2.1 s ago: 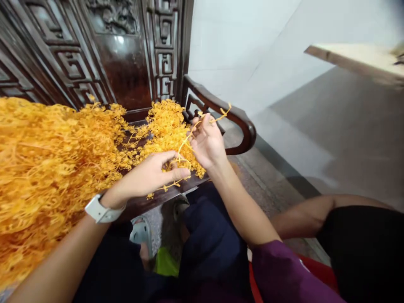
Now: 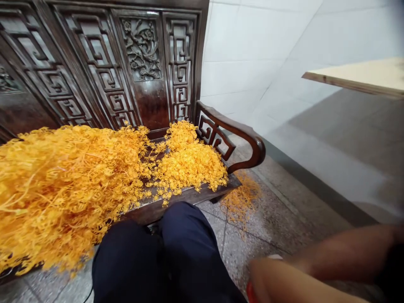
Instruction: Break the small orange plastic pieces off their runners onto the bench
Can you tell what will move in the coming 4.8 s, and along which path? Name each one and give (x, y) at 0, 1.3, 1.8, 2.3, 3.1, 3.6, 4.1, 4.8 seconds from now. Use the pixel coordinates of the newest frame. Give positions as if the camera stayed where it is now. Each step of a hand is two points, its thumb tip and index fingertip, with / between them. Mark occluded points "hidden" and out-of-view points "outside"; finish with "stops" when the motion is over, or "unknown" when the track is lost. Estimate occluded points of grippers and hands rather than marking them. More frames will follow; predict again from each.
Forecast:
orange plastic runner with flower-like pieces: (159, 147) (159, 147) (159, 147) (159, 147) (156, 140) (154, 147) (152, 146) (149, 126)

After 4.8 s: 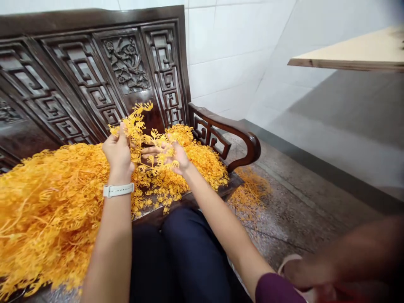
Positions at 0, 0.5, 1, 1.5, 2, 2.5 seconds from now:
orange plastic runner with flower-like pieces: (140, 136) (141, 154) (136, 164) (161, 193) (168, 181) (168, 175)
left hand: (126, 118)/(125, 140) (135, 145)/(133, 156) (127, 149)/(121, 160) (157, 160)/(157, 158) (156, 166)/(158, 153) (150, 160)/(149, 154)
right hand: (169, 134)/(146, 146) (161, 167)/(155, 166) (172, 173)/(166, 170) (162, 170)/(164, 177) (173, 166)/(177, 178) (180, 171)/(181, 182)

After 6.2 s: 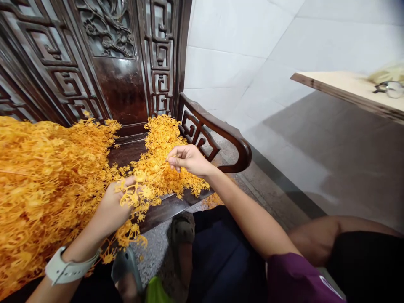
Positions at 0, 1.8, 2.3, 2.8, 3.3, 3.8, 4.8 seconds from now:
orange plastic runner with flower-like pieces: (136, 202) hidden (134, 205) (137, 202) (135, 211) (142, 203) (130, 208)
right hand: (165, 163)/(169, 164) (177, 132)/(183, 140) (169, 151)/(168, 155) (154, 163)/(161, 167) (189, 131)/(192, 137) (159, 156)/(160, 162) (145, 157)/(156, 162)

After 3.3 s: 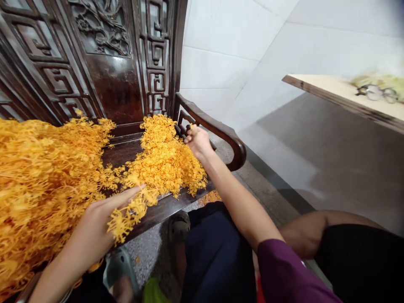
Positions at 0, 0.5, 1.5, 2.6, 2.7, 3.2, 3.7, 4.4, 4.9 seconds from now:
orange plastic runner with flower-like pieces: (131, 212) (138, 204) (125, 210) (111, 230) (110, 231) (91, 257) (91, 251) (100, 245) (95, 251)
small orange plastic flower piece: hidden hidden hidden (132, 192) (141, 196) (137, 225) (128, 206) (138, 204) (138, 205)
left hand: (128, 208)/(141, 190) (129, 200)/(150, 185) (129, 198)/(140, 192) (142, 209)/(137, 217) (141, 210)/(134, 219) (125, 227)/(115, 243) (121, 216)/(115, 230) (128, 217)/(120, 234) (118, 213)/(112, 231)
right hand: (186, 131)/(189, 137) (156, 156)/(156, 162) (142, 157)/(152, 162) (125, 205)/(135, 202) (125, 210)/(136, 206) (126, 236)/(140, 232) (117, 219)/(128, 218) (129, 222)/(135, 219) (133, 218)/(139, 217)

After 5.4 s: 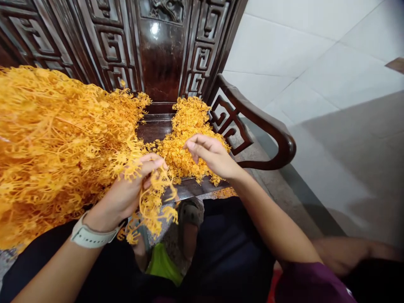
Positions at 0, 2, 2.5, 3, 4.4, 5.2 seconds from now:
orange plastic runner with flower-like pieces: (150, 195) (156, 176) (138, 174) (151, 179) (99, 179) (161, 179)
right hand: (187, 143)/(188, 150) (191, 162)/(190, 148) (206, 160)/(199, 147) (177, 156)/(173, 162) (181, 197)/(176, 207) (177, 175)/(181, 175)

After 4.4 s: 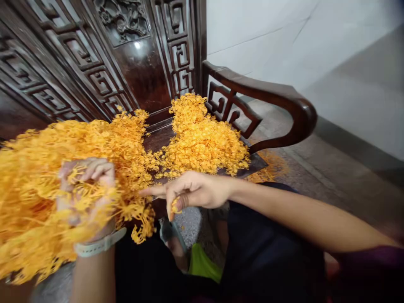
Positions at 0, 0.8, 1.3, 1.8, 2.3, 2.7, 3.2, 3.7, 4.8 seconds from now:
orange plastic runner with flower-like pieces: (107, 202) (158, 189) (162, 197) (140, 187) (161, 190) (167, 191) (166, 185) (166, 203) (167, 200)
left hand: (75, 164)/(72, 177) (169, 175)/(167, 174) unknown
right hand: (168, 205)/(171, 214) (170, 182)/(176, 180) (174, 183)/(176, 184) (195, 146)/(193, 142) (175, 177)/(174, 175) (194, 178)/(193, 176) (179, 190)/(179, 182) (180, 181)/(180, 170) (176, 177)/(180, 178)

